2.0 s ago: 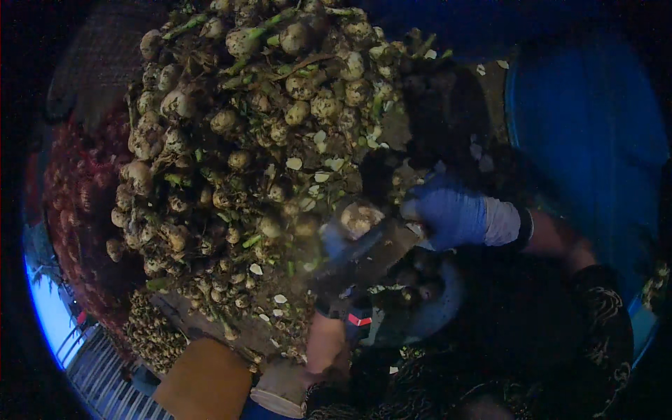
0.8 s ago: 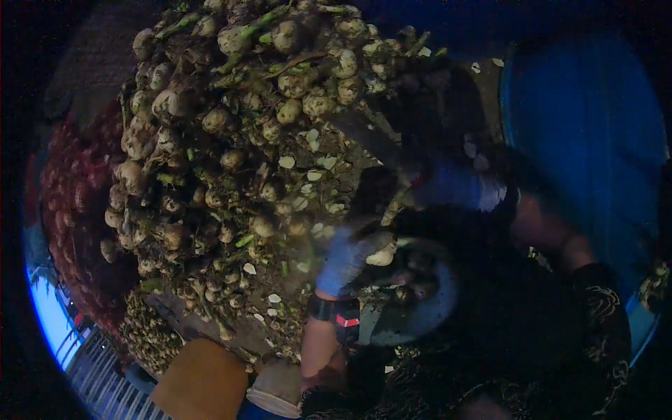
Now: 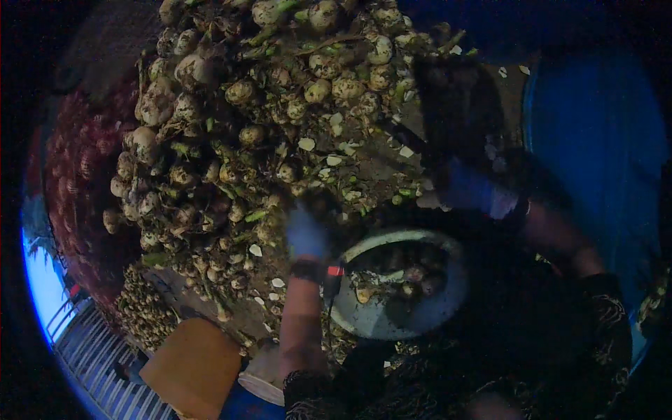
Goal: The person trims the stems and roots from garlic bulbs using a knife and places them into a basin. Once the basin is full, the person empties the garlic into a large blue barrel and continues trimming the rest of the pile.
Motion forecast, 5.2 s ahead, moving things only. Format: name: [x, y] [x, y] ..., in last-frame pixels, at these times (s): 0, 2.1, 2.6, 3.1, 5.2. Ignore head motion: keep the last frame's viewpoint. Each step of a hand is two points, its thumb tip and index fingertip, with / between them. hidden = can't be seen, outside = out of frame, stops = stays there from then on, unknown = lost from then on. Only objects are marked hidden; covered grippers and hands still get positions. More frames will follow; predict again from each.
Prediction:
broad-bladed knife: [401, 168] [413, 174] [382, 219] [405, 213] [411, 170]
garlic bulb: hidden [384, 240] [312, 199] [368, 240] hidden
left hand: [337, 209]/[310, 195] [397, 243]/[396, 215] [295, 204]/[314, 180] [354, 257]/[345, 232] [327, 218]/[366, 212]
right hand: [429, 205]/[430, 187] [429, 207]/[435, 192] [417, 243]/[418, 219] [427, 204]/[424, 183] [446, 178]/[447, 163]

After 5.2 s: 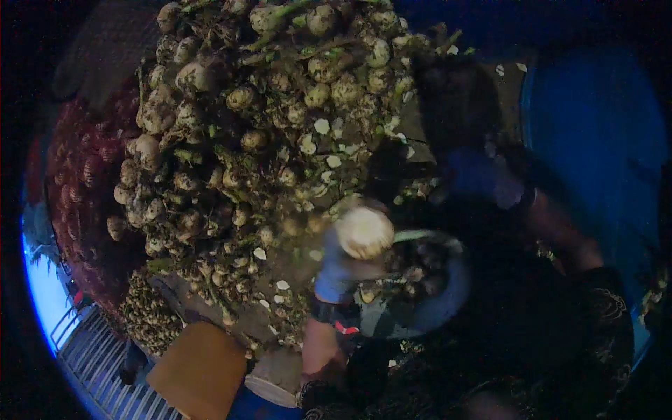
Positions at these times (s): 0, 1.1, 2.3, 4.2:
broad-bladed knife: [412, 170] [406, 166] [365, 242] [395, 189]
left hand: [328, 221]/[367, 213] [322, 234]/[306, 220] [380, 222]/[361, 200] [314, 250]/[300, 228]
right hand: [446, 177]/[447, 162] [425, 196]/[429, 183] [414, 236]/[409, 217] [416, 214]/[421, 194]

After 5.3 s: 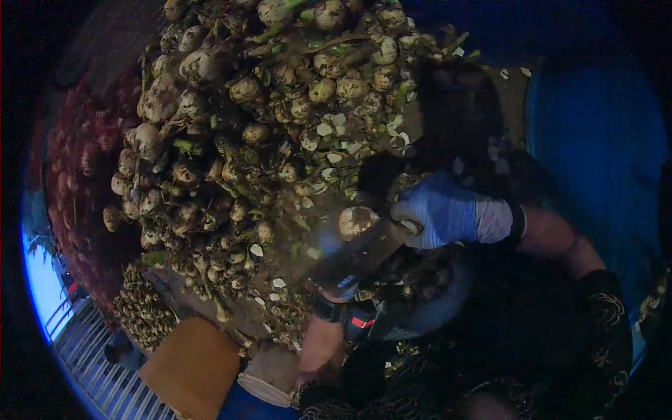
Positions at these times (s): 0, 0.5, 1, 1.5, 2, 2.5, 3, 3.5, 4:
broad-bladed knife: [359, 257] [420, 163] [398, 126] [381, 184] [387, 182] [372, 224] [369, 252] [409, 168] [391, 179]
garlic bulb: [358, 224] [377, 230] [370, 234] [376, 248] [380, 274] hidden hidden hidden hidden
garlic bulb: hidden hidden hidden hidden hidden [295, 223] [363, 224] [352, 220] [393, 247]
left hand: [354, 219]/[348, 204] [376, 236]/[379, 214] [342, 208]/[363, 201] [386, 225]/[383, 217] [280, 235]/[267, 214] [306, 223]/[293, 214] [374, 242]/[377, 216] [324, 219]/[360, 202] [392, 224]/[395, 214]
right hand: [402, 230]/[416, 222] [444, 181]/[444, 171] [427, 185]/[421, 152] [416, 214]/[404, 181] [433, 210]/[421, 184] [414, 225]/[415, 207] [408, 229]/[416, 217] [428, 185]/[421, 171] [417, 205]/[403, 170]

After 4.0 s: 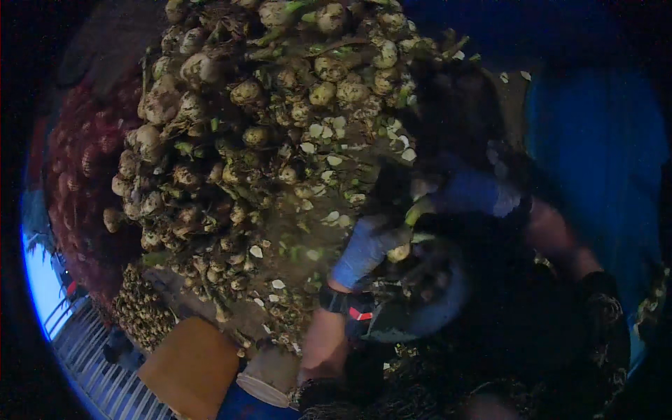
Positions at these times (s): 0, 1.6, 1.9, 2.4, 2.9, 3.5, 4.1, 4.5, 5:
broad-bladed knife: [397, 181] [396, 168] [401, 171] [372, 254] [388, 257] [425, 174] [396, 183] [418, 193] [387, 185]
garlic bulb: hidden hidden [314, 205] [367, 221] [382, 222] [354, 231] [394, 239] [369, 222] [362, 247]
left hand: [397, 226]/[399, 215] [306, 209]/[299, 187] [334, 207]/[309, 179] [394, 236]/[379, 215] [404, 226]/[391, 209] [327, 217]/[370, 206] [410, 227]/[405, 212] [373, 216]/[368, 209] [349, 218]/[369, 225]
right hand: [422, 208]/[409, 171] [428, 204]/[428, 187] [431, 204]/[434, 189] [421, 237]/[422, 217] [431, 234]/[430, 217] [442, 207]/[434, 183] [427, 199]/[415, 169] [444, 213]/[439, 196] [427, 224]/[424, 217]

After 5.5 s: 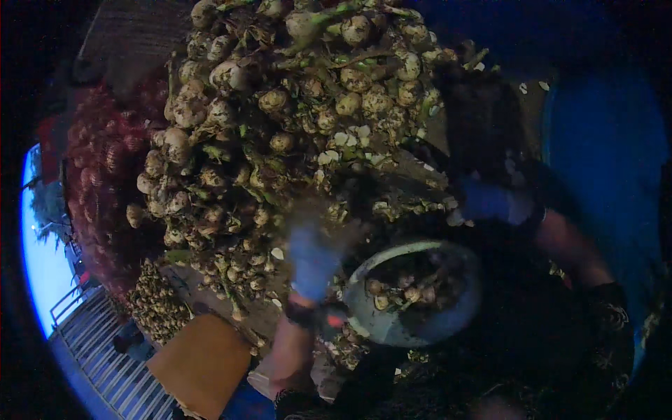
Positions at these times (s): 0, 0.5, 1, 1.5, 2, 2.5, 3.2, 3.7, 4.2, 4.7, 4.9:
broad-bladed knife: [415, 187] [422, 177] [424, 173] [430, 168] [406, 194] [394, 247] [435, 179] [443, 140] [421, 222] [408, 189] [423, 188]
garlic bulb: hidden hidden hidden hidden [323, 187] [386, 213] [419, 271] [404, 217] [402, 251] hidden hidden
left hand: [357, 231]/[327, 197] [311, 178]/[297, 170] [381, 234]/[372, 209] [311, 169]/[282, 160] [335, 195]/[318, 171] [405, 213]/[389, 186] [409, 242]/[418, 221] [383, 214]/[392, 187] [404, 235]/[412, 213] [298, 174]/[282, 168] [307, 168]/[288, 161]
right hand: [454, 218]/[452, 197] [460, 207]/[453, 183] [461, 204]/[460, 188] [460, 205]/[460, 191] [443, 205]/[450, 195] [443, 235]/[445, 218] [472, 189]/[473, 175] [455, 211]/[451, 194] [455, 234]/[455, 213] [452, 218]/[458, 200] [452, 214]/[457, 196]

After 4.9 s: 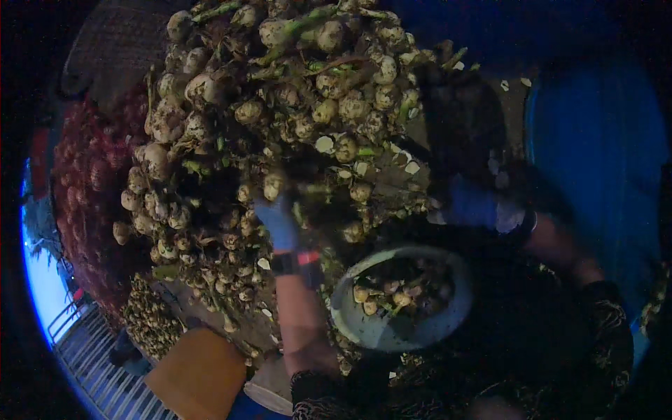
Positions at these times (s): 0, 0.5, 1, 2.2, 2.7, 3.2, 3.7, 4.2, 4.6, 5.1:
broad-bladed knife: [404, 194] [370, 256] [404, 196] [402, 241] [406, 160] [401, 171] [379, 197] [421, 162] [405, 199] [382, 265]
garlic bulb: [275, 186] [356, 220] [387, 262] [395, 233] [369, 221] [398, 267] hidden hidden hidden hidden
garlic bulb: hidden hidden hidden hidden hidden hidden hidden hidden [320, 194] [376, 226]
left hand: [288, 179]/[270, 173] [364, 237]/[353, 211] [400, 259]/[383, 226] [409, 254]/[403, 229] [337, 227]/[361, 192] [406, 242]/[407, 236] [309, 231]/[289, 233] [330, 189]/[311, 188] [325, 198]/[307, 185] [372, 224]/[372, 200]
right hand: [435, 218]/[439, 200] [418, 240]/[420, 221] [433, 218]/[432, 202] [436, 223]/[439, 211] [437, 227]/[426, 219] [433, 214]/[429, 194] [418, 230]/[417, 214] [455, 207]/[451, 192] [442, 218]/[445, 202] [432, 244]/[430, 223]

